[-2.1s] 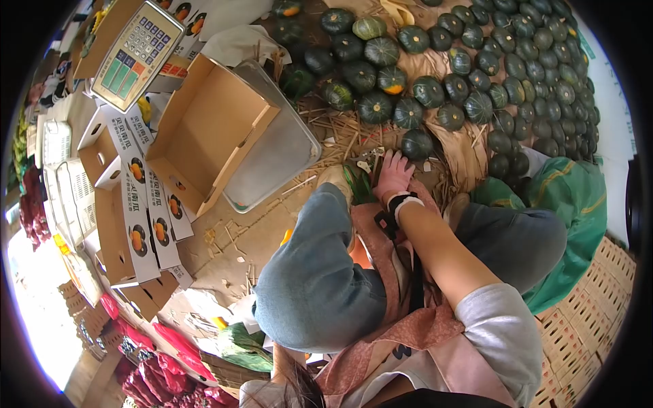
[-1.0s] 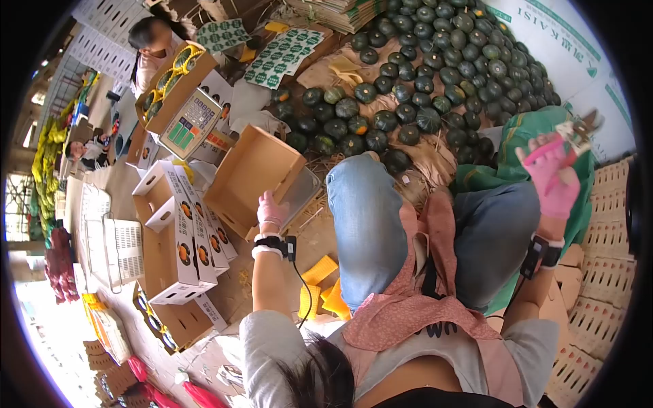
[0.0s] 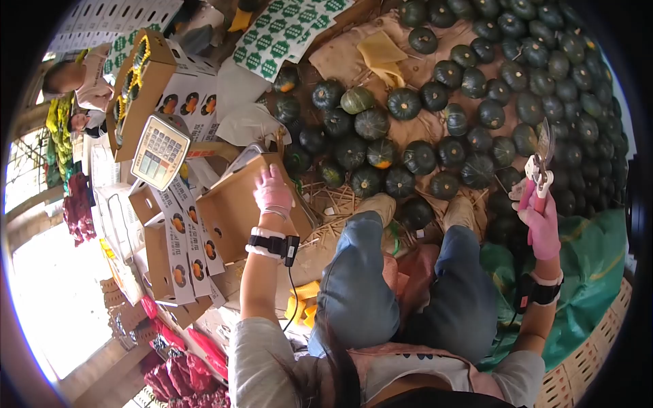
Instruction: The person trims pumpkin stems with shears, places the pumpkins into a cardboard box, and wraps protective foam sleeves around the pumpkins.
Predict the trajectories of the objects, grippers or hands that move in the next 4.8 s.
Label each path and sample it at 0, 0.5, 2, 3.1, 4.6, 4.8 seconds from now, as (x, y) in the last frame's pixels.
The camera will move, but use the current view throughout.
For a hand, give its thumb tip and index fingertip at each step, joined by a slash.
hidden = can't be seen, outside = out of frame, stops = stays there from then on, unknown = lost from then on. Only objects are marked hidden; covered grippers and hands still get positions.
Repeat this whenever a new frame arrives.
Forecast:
pink-handled pruning shears: (539, 175) (472, 152) (488, 151) (473, 145) (481, 152) (459, 157)
small blue-green pumpkin: (350, 152) (348, 149) (255, 205) stops
grey-green striped pumpkin: (287, 108) (287, 108) (287, 108) (352, 106) (241, 172) (248, 176)
left hand: (283, 185)/(271, 162) (366, 158)/(350, 134) (278, 167)/(273, 150) (321, 101)/(336, 85) (249, 168)/(228, 162) (256, 180)/(232, 169)
right hand: (526, 215)/(524, 180) (466, 185)/(463, 155) (491, 171)/(473, 151) (457, 175)/(460, 150) (470, 175)/(480, 155) (457, 181)/(467, 154)

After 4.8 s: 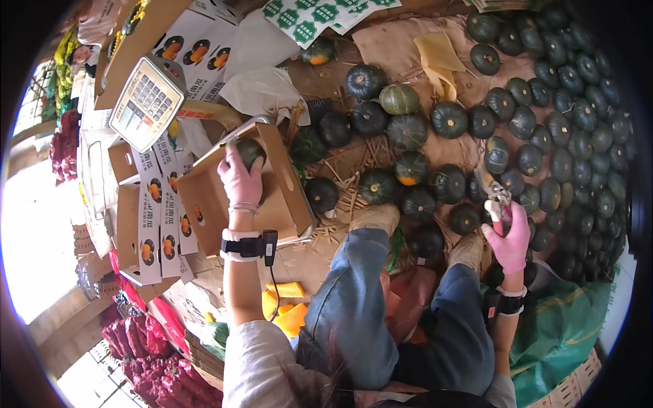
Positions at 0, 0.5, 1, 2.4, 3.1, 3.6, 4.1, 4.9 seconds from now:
pink-handled pruning shears: (498, 202) (478, 204) (486, 210) (518, 192) (511, 193) (526, 190) (562, 234) (527, 316)
large ribbed green pumpkin: (307, 146) (307, 148) (307, 150) (471, 195) (478, 194) (489, 204) (498, 212) (498, 212)
pale yellow-green pumpkin: (399, 99) (399, 99) (399, 99) (399, 99) (399, 99) (398, 91) (436, 91) (436, 91)
left hand: (256, 162)/(230, 142) (327, 151)/(316, 135) (330, 153)/(302, 124) (419, 146)/(434, 121) (388, 148)/(377, 106) (406, 98)/(397, 72) (484, 180)/(492, 156) (477, 213)/(497, 211)
right hand: (488, 226)/(507, 201) (479, 233)/(496, 206) (488, 236)/(502, 215) (496, 207)/(489, 183) (485, 203)/(492, 193) (500, 199)/(514, 193) (551, 225)/(546, 224) (512, 323)/(522, 320)

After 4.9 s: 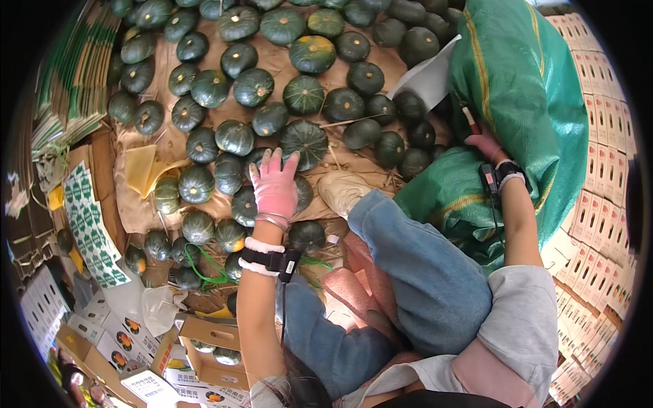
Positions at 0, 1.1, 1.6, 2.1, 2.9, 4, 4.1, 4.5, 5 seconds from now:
pink-handled pruning shears: (468, 115) (453, 136) hidden hidden (473, 227) (407, 13) (397, 7) outside (345, 18)
dark green pumpkin: hidden hidden hidden hidden hidden hidden hidden (408, 1) (343, 48)
left hand: (289, 182)/(294, 154) (310, 334)/(306, 328) (347, 314)/(341, 308) (349, 308)/(342, 303) (314, 340)/(302, 334) (206, 334)/(196, 343) (199, 329)/(181, 340) (199, 290)/(164, 287) (225, 237)/(196, 224)
right hand: (467, 141)/(471, 121) (453, 173)/(448, 153) (410, 260)/(403, 258) (355, 289)/(353, 289) (480, 250)/(479, 248) (411, 30)/(418, 19) (408, 18)/(413, 5) (398, 6)/outside (347, 49)/(357, 31)

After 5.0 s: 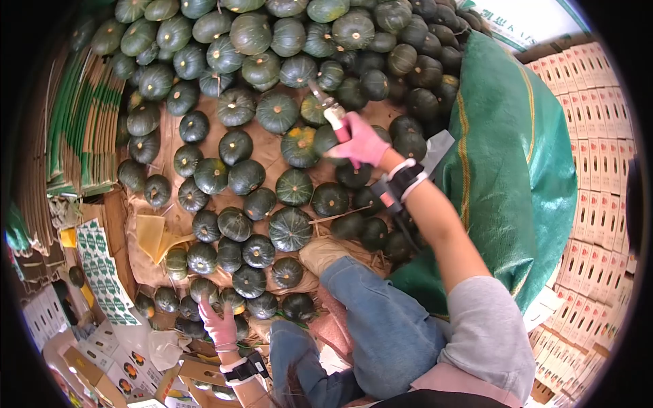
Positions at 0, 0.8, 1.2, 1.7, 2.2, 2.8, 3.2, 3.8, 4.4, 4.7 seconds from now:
pink-handled pruning shears: (334, 114) (362, 118) (369, 117) (247, 255) (286, 233) (283, 240) (364, 177) (440, 111) (424, 90) (416, 91)
dark green pumpkin: (333, 142) (335, 167) stops
dark green striped pumpkin: hidden (390, 140) (377, 147) (252, 285) outside (234, 393) hidden hidden hidden hidden
left hand: (227, 306)/(203, 294) (232, 310)/(215, 296) (241, 310)/(231, 297) (255, 318)/(234, 274) (201, 406)/(194, 396) (234, 394)/(223, 390) (216, 360)/(194, 349) (233, 343)/(215, 328) (241, 348)/(225, 334) (237, 340)/(222, 327)
right hand: (334, 150)/(345, 126) (365, 142)/(384, 127) (371, 150)/(391, 124) (276, 300)/(256, 254) (306, 260)/(288, 236) (303, 270)/(292, 259) (353, 207)/(366, 192) (419, 124)/(428, 123) (414, 111)/(433, 97) (407, 113)/(424, 96)

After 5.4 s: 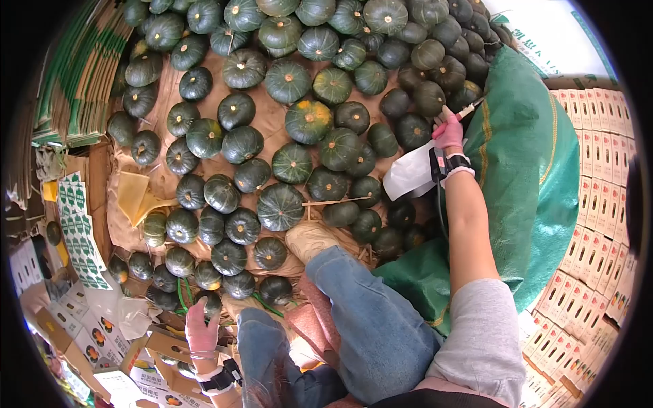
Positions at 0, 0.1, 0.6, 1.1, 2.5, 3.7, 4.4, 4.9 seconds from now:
pink-handled pruning shears: (461, 113) (460, 108) (446, 85) (234, 261) (313, 192) (304, 173) stops
dark green pumpkin: (428, 98) (424, 95) (416, 90) (233, 277) (175, 370) hidden hidden hidden
dark green pumpkin: hidden hidden hidden hidden hidden hidden (448, 71) (327, 193)
right hand: (442, 105)/(438, 108) (442, 100)/(436, 102) (423, 93)/(424, 96) (245, 303)/(201, 272) (316, 232)/(307, 198) (357, 131)/(369, 110) (432, 71)/(463, 71) (368, 179)/(345, 147)

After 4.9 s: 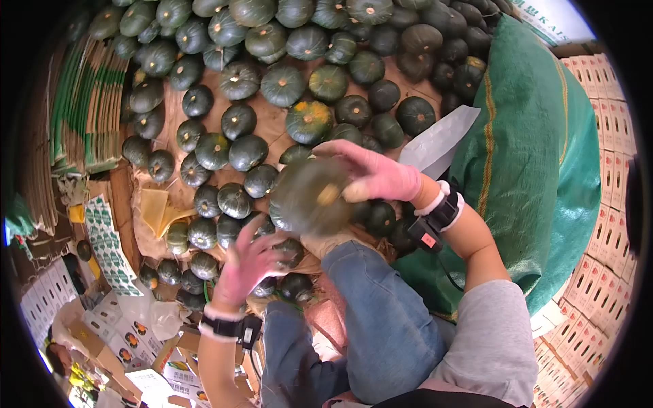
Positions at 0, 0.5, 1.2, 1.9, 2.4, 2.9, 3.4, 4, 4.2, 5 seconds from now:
open brown cardboard box: (189, 367) (189, 367) (189, 367) (189, 367) (189, 367) (189, 367) (189, 367) (211, 374) (208, 377) (219, 373)
dark green pumpkin: (314, 197) (213, 284) (220, 390) (218, 379) stops
dark green pumpkin: hidden (421, 101) (331, 206) (205, 348) (232, 388) (241, 380) (236, 386) stops
left hand: (222, 244)/(263, 220) (174, 280)/(201, 261) (210, 392)/(210, 387) (223, 396)/(205, 380) (233, 387)/(222, 397) (242, 390)/(232, 390) (230, 393)/outside (249, 370)/(243, 368) (235, 369)/(229, 369) (228, 387)/(218, 390)
right hand: (356, 178)/(333, 148) (419, 112)/(413, 88) (407, 125)/(428, 105) (207, 382)/(183, 361) (200, 330)/(187, 312) (204, 317)/(197, 298) (199, 312)/(186, 287) (219, 364)/(210, 348) (257, 348)/(252, 334) (260, 331)/(249, 321)

